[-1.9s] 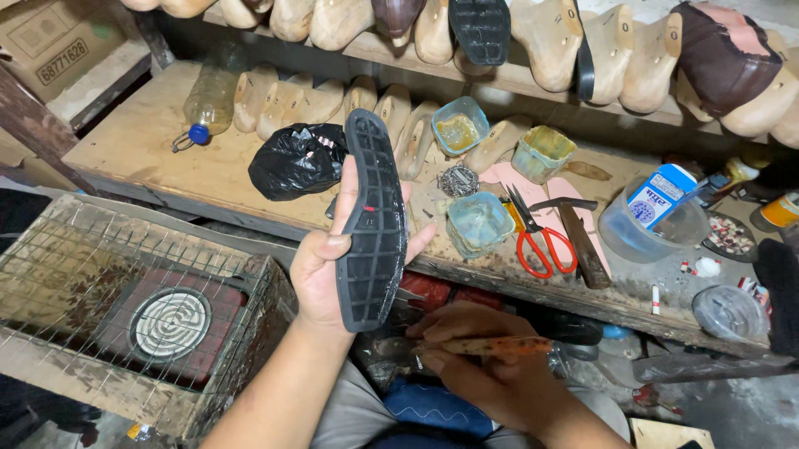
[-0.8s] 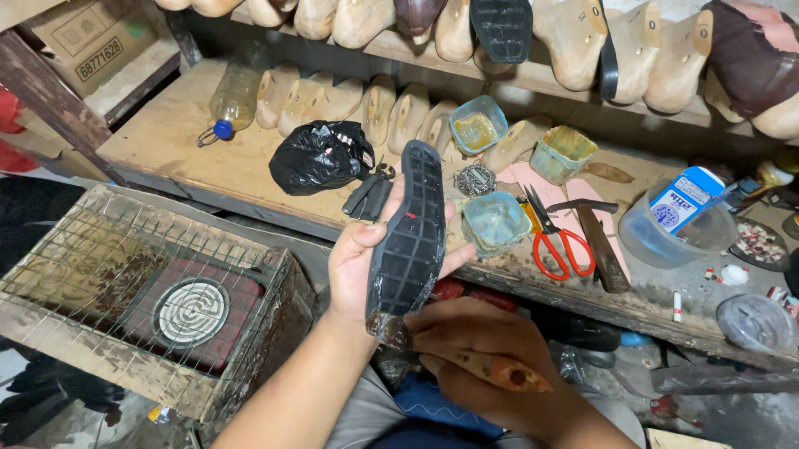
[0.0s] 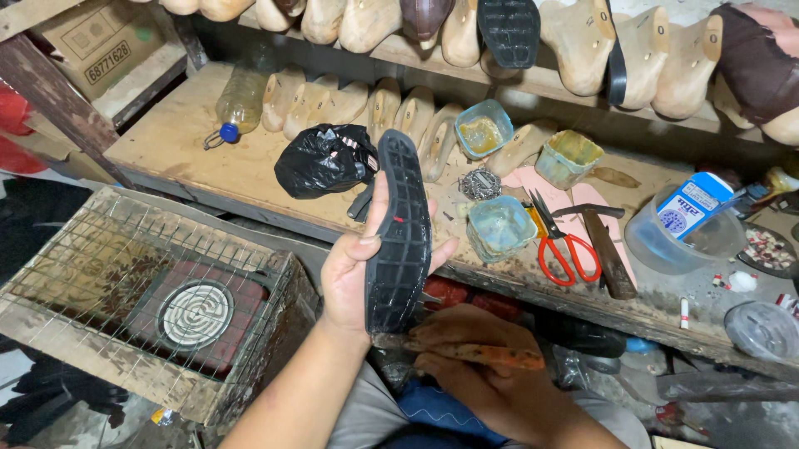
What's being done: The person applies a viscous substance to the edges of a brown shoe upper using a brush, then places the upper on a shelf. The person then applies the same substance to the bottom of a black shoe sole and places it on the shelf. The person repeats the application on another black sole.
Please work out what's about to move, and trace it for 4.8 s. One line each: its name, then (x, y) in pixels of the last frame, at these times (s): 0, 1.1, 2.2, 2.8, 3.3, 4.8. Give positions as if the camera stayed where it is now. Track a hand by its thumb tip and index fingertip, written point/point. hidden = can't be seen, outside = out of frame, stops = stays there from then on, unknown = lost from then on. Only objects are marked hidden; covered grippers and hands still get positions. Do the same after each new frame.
black rubber shoe sole with red mark: (403, 232) (394, 257) (352, 325) (405, 306) (397, 301) (388, 338)
orange-handled glue brush: (459, 352) (494, 297) (537, 207) (487, 278) (459, 349) (498, 268)
left hand: (370, 245)/(392, 166) (299, 220)/(399, 180) (337, 261)/(377, 242) (380, 243)/(437, 227) (372, 237)/(390, 208) (383, 275)/(426, 256)
right hand: (433, 367)/(427, 337) (470, 303)/(473, 284) (522, 213)/(532, 206) (466, 281)/(474, 268) (423, 355)/(421, 342) (475, 269)/(471, 254)

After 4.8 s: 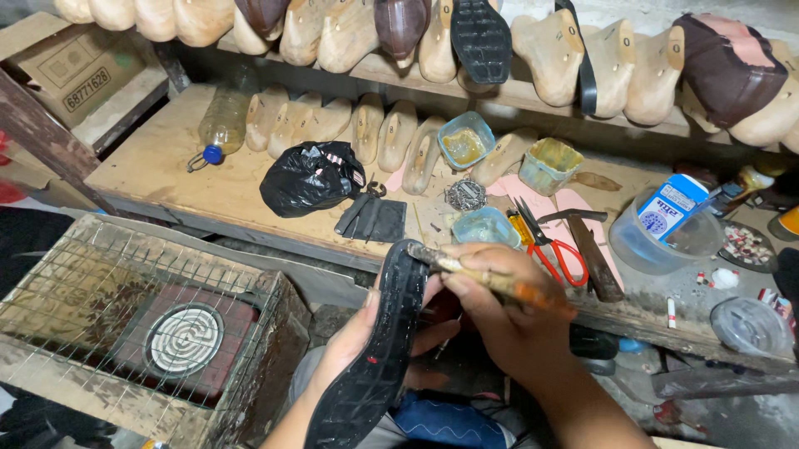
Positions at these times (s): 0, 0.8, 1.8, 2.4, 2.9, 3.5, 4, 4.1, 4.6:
black rubber shoe sole with red mark: (380, 355) (368, 371) (327, 367) (335, 367) (344, 375) (343, 364) (357, 363) (355, 362) (363, 374)
orange-handled glue brush: (484, 279) (469, 271) (491, 225) (516, 262) (493, 294) (471, 336) (464, 299) (466, 302) (489, 274)
left hand: (371, 292)/(414, 269) (358, 316)/(393, 281) (324, 309)/(373, 307) (332, 320)/(371, 278) (345, 327)/(379, 282) (333, 322)/(381, 269) (353, 323)/(392, 275) (351, 323)/(391, 271) (364, 342)/(399, 283)
right hand: (462, 281)/(457, 267) (445, 281)/(451, 261) (475, 241)/(481, 229) (501, 269)/(506, 257) (475, 301)/(480, 288) (449, 345)/(448, 322) (444, 311)/(453, 291) (442, 314)/(453, 293) (463, 283)/(478, 266)

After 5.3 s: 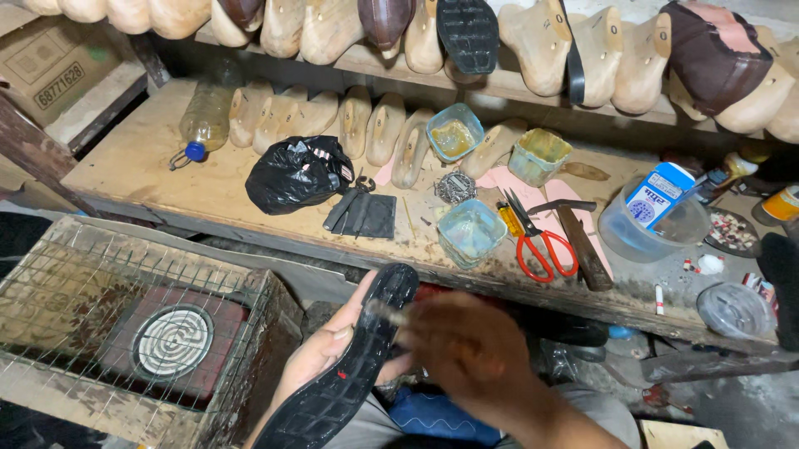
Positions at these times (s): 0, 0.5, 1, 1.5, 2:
black rubber shoe sole with red mark: (351, 369) (349, 346) (354, 290) (361, 272) (372, 289)
orange-handled glue brush: (431, 337) (390, 411) (389, 375) (403, 357) (407, 353)
left hand: (342, 336)/(380, 278) (341, 311)/(360, 260) (291, 259)/(365, 232) (278, 243)/(367, 208) (286, 257)/(388, 227)
right hand: (409, 339)/(416, 323) (385, 407)/(384, 394) (368, 385)/(376, 381) (398, 375)/(387, 349) (394, 360)/(383, 342)

